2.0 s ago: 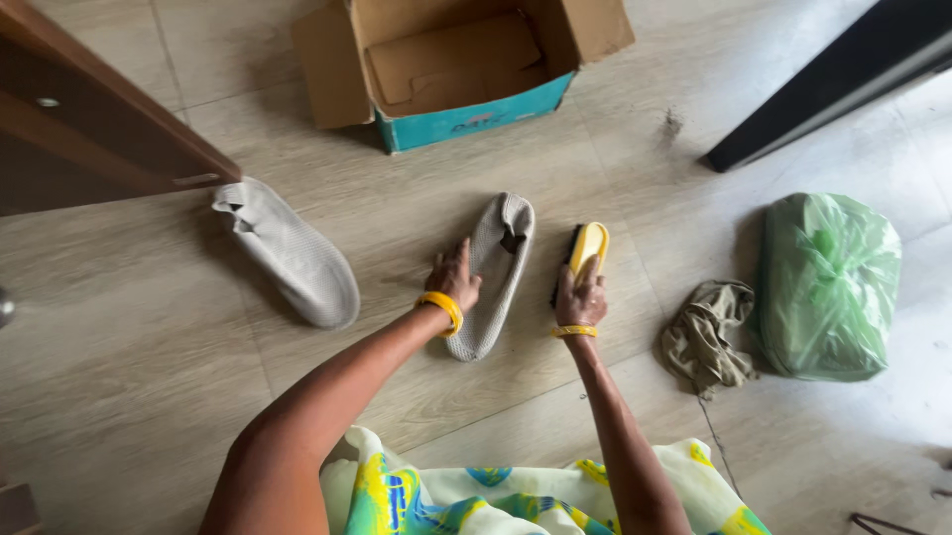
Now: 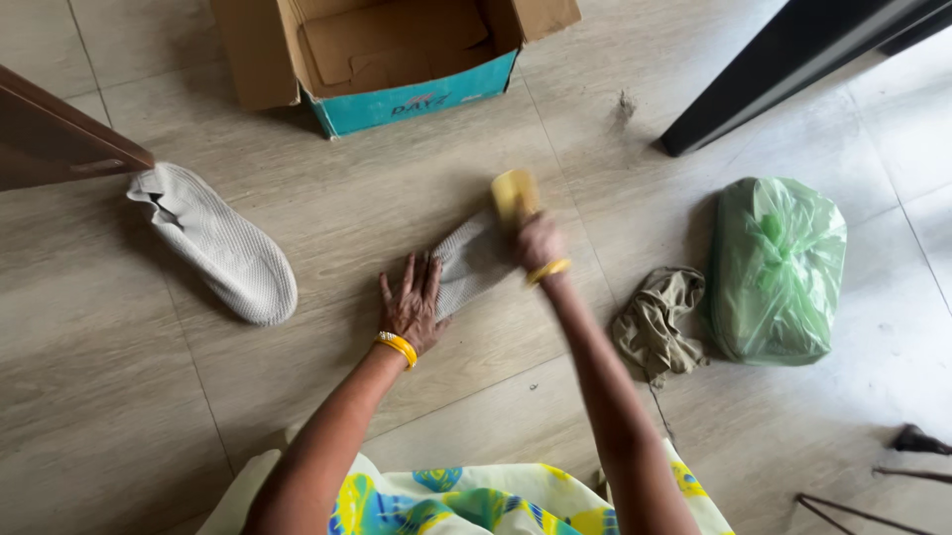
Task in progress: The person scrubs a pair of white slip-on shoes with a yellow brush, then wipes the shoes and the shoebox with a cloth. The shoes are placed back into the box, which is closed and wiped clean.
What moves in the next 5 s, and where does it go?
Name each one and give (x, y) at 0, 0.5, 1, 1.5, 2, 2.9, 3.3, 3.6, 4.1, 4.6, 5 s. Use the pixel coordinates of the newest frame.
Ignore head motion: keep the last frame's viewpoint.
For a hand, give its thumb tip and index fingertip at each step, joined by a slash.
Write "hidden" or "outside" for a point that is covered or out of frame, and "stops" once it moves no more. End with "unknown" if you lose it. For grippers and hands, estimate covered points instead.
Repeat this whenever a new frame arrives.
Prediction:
white knit slip-on shoe: (467, 265) (469, 251) (481, 245) (481, 243) (485, 241) (482, 231) (484, 229) (482, 231) (480, 227) (486, 220) (489, 224)
yellow scrubbing brush: (518, 207) (519, 209) (530, 184) (534, 183) (548, 176) (540, 212) (498, 268) (535, 216) (546, 207) (563, 203) (575, 264)
left hand: (454, 321)/(437, 259) (456, 298)/(434, 245) (451, 294)/(439, 245) (449, 292)/(441, 243) (451, 290)/(442, 242) (455, 282)/(442, 235) (453, 279)/(443, 232) (454, 277)/(444, 232) (451, 276)/(441, 229) (468, 290)/(443, 225) (463, 290)/(447, 226)
right hand: (524, 231)/(523, 196) (516, 236)/(518, 204) (525, 199)/(535, 176) (523, 204)/(538, 177) (536, 194)/(549, 170) (546, 235)/(546, 208) (525, 270)/(517, 244) (532, 246)/(537, 219) (526, 235)/(538, 210) (550, 229)/(576, 201) (554, 283)/(583, 260)

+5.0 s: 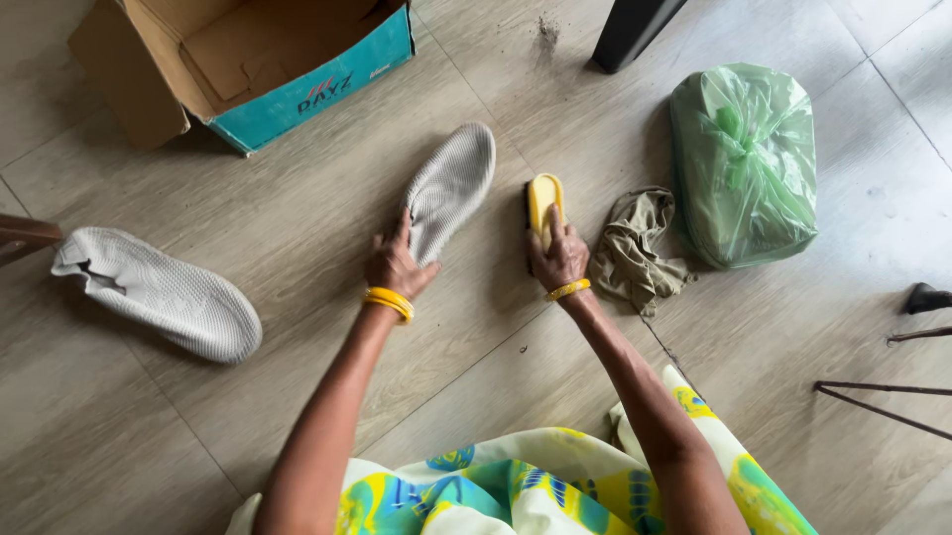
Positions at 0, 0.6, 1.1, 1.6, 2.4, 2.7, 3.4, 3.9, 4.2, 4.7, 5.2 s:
white knit slip-on shoe: (446, 195) (446, 203) (435, 207) (422, 193) (424, 216) (404, 199) (468, 214) (467, 225) (475, 202) (468, 193) (470, 188)
yellow scrubbing brush: (544, 213) (463, 214) (430, 242) (432, 233) (460, 144) (450, 207) (506, 184) (509, 200) (466, 228) (456, 201) (462, 187)
left hand: (438, 268)/(404, 208) (424, 268)/(416, 250) (415, 253)/(410, 256) (410, 248)/(410, 253) (418, 259)/(406, 268) (416, 252)/(409, 258) (453, 288)/(440, 219) (446, 273)/(416, 234) (427, 257)/(424, 229) stops
right hand: (529, 238)/(552, 206) (472, 242)/(477, 202) (446, 249)/(448, 218) (442, 254)/(446, 221) (457, 173)/(457, 139) (452, 232)/(456, 206) (500, 216)/(507, 173) (493, 227)/(515, 191) (470, 255)/(483, 217) (459, 229)/(467, 186) (462, 216)/(472, 176)

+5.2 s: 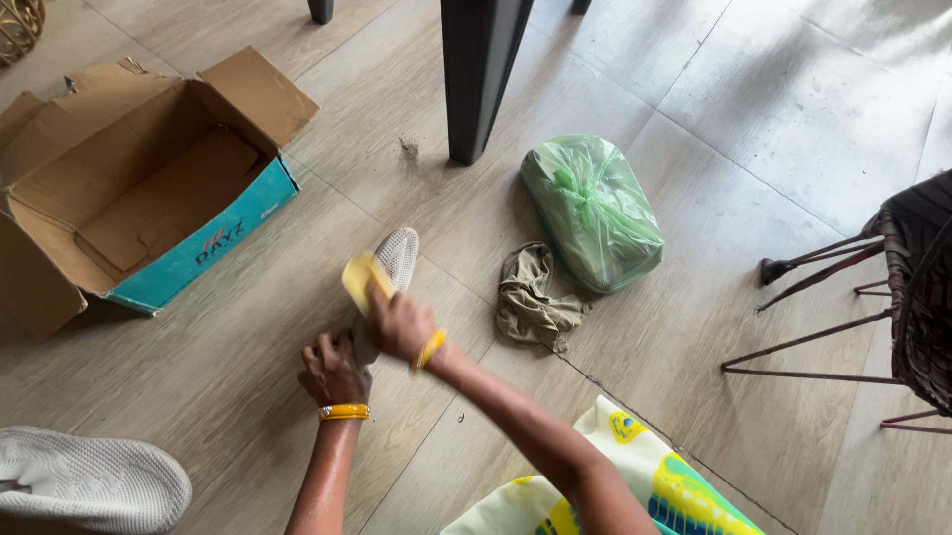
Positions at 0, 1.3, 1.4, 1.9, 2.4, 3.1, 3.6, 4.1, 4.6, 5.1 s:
white knit slip-on shoe: (382, 288) (395, 297) (395, 302) (397, 308) (404, 305) (394, 336) (395, 338) (400, 324) (352, 342) (347, 334)
yellow scrubbing brush: (372, 290) (399, 300) (423, 242) (410, 256) (389, 329) (427, 290) (336, 292) (469, 257) (422, 243) (389, 256)
left hand: (355, 360)/(347, 337) (360, 351)/(358, 327) (361, 351)/(360, 326) (361, 358)/(362, 332) (365, 363)/(359, 341) (386, 375)/(358, 355) (445, 368)/(428, 359) (423, 348)/(394, 300) (378, 360)/(347, 319) (374, 357)/(347, 318)
right hand: (378, 316)/(379, 278) (410, 319)/(396, 285) (422, 265)/(417, 238) (416, 285)/(414, 253) (398, 357)/(387, 317) (423, 320)/(430, 289) (353, 311)/(344, 278) (458, 276)/(468, 258) (414, 273)/(421, 242) (385, 288)/(394, 253)

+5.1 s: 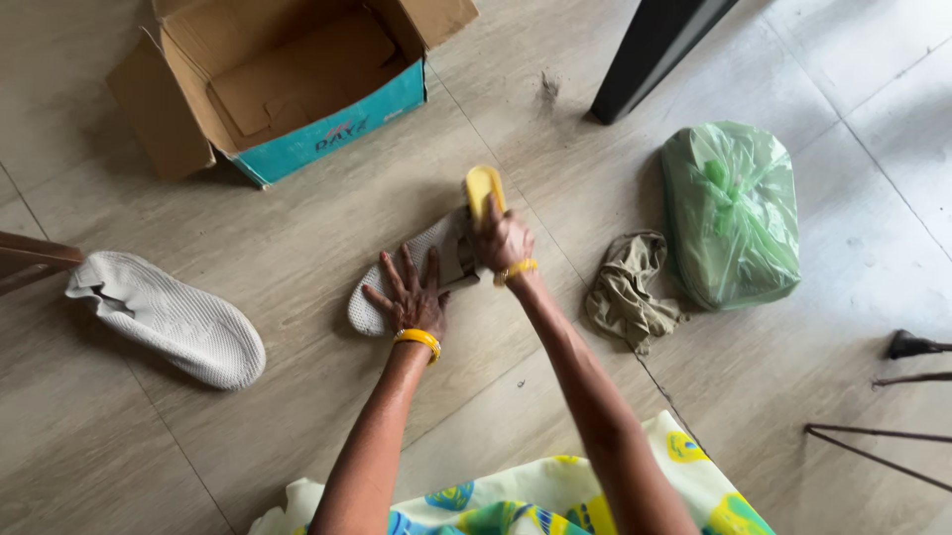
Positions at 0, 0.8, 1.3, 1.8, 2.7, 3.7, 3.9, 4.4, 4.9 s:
white knit slip-on shoe: (428, 269) (435, 271) (431, 261) (438, 261) (443, 248) (423, 249) (421, 246) (432, 247) (435, 281)
yellow scrubbing brush: (486, 202) (470, 250) (475, 224) (525, 203) (502, 197) (453, 220) (472, 171) (459, 223) (489, 231)
left hand: (448, 298)/(432, 254) (451, 293)/(424, 249) (447, 294)/(428, 249) (448, 299)/(434, 253) (426, 257)/(418, 271) (406, 248)/(405, 262) (407, 243)/(401, 261) (427, 263)/(420, 276) (441, 293)/(430, 295)
right hand: (473, 233)/(492, 200) (464, 275)/(479, 237) (469, 257)/(486, 222) (508, 227)/(533, 200) (486, 225)/(505, 196) (451, 248)/(464, 218) (464, 202)/(478, 172) (455, 255)/(466, 216) (484, 263)/(493, 228)

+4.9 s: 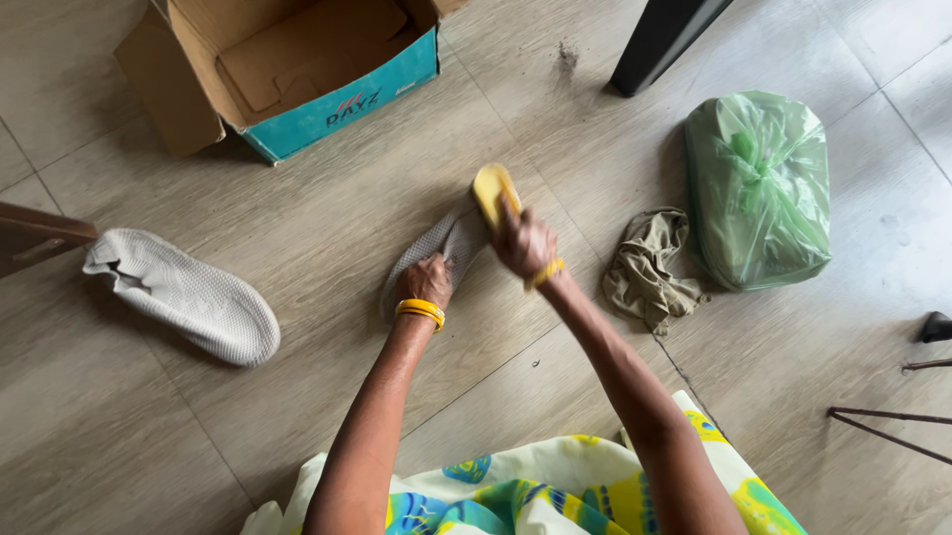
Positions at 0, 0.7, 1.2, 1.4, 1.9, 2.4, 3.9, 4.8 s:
white knit slip-on shoe: (443, 253) (441, 252) (417, 243) (416, 228) (420, 233) (425, 235) (449, 231) (486, 232)
yellow scrubbing brush: (498, 201) (484, 172) (501, 273) (483, 287) (430, 188) (415, 168) (469, 204) (471, 236)
left hand: (450, 265)/(438, 267) (447, 280)/(441, 270) (437, 247)/(400, 209) (452, 254)/(400, 227) (442, 247)/(403, 219) (434, 252)/(398, 222) (437, 254)/(422, 215) (490, 278)/(433, 235)
right hand: (493, 234)/(503, 198) (473, 198)/(489, 161) (491, 292)/(506, 261) (483, 309)/(493, 270) (427, 223)/(439, 183) (419, 193)/(420, 161) (464, 231)/(472, 190) (483, 258)/(480, 218)

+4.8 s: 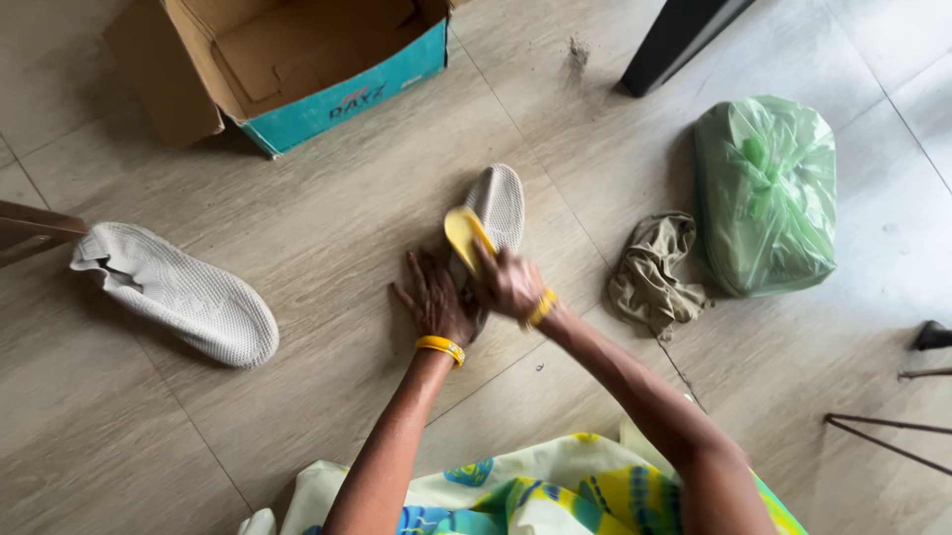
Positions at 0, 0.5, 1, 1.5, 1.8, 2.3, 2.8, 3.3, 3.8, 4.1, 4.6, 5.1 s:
white knit slip-on shoe: (488, 242) (486, 249) (485, 245) (495, 237) (465, 238) (477, 224) (489, 223) (489, 228) (454, 245) (456, 255) (442, 252) (246, 317)
yellow scrubbing brush: (472, 244) (486, 211) (537, 159) (573, 230) (573, 230) (469, 240) (464, 250) (557, 195) (564, 237) (568, 235) stops
left hand: (490, 290)/(434, 243) (479, 295)/(445, 245) (473, 285)/(460, 242) (496, 315)/(485, 251) (458, 285)/(436, 249) (466, 279)/(447, 252) (470, 281)/(455, 258) (474, 284)/(457, 246) (419, 304)/(428, 271) (446, 287)/(439, 252) (397, 240)/(401, 237) (202, 319)/(201, 315)
right hand: (483, 267)/(482, 226) (492, 231)/(493, 195) (524, 189)/(543, 159) (551, 252)/(583, 223) (554, 253)/(584, 223) (478, 273)/(480, 235) (479, 260)/(480, 221) (540, 218)/(561, 188) (547, 259)/(576, 228) (548, 257)/(580, 229) (548, 254)/(582, 222) (552, 252)/(585, 222)

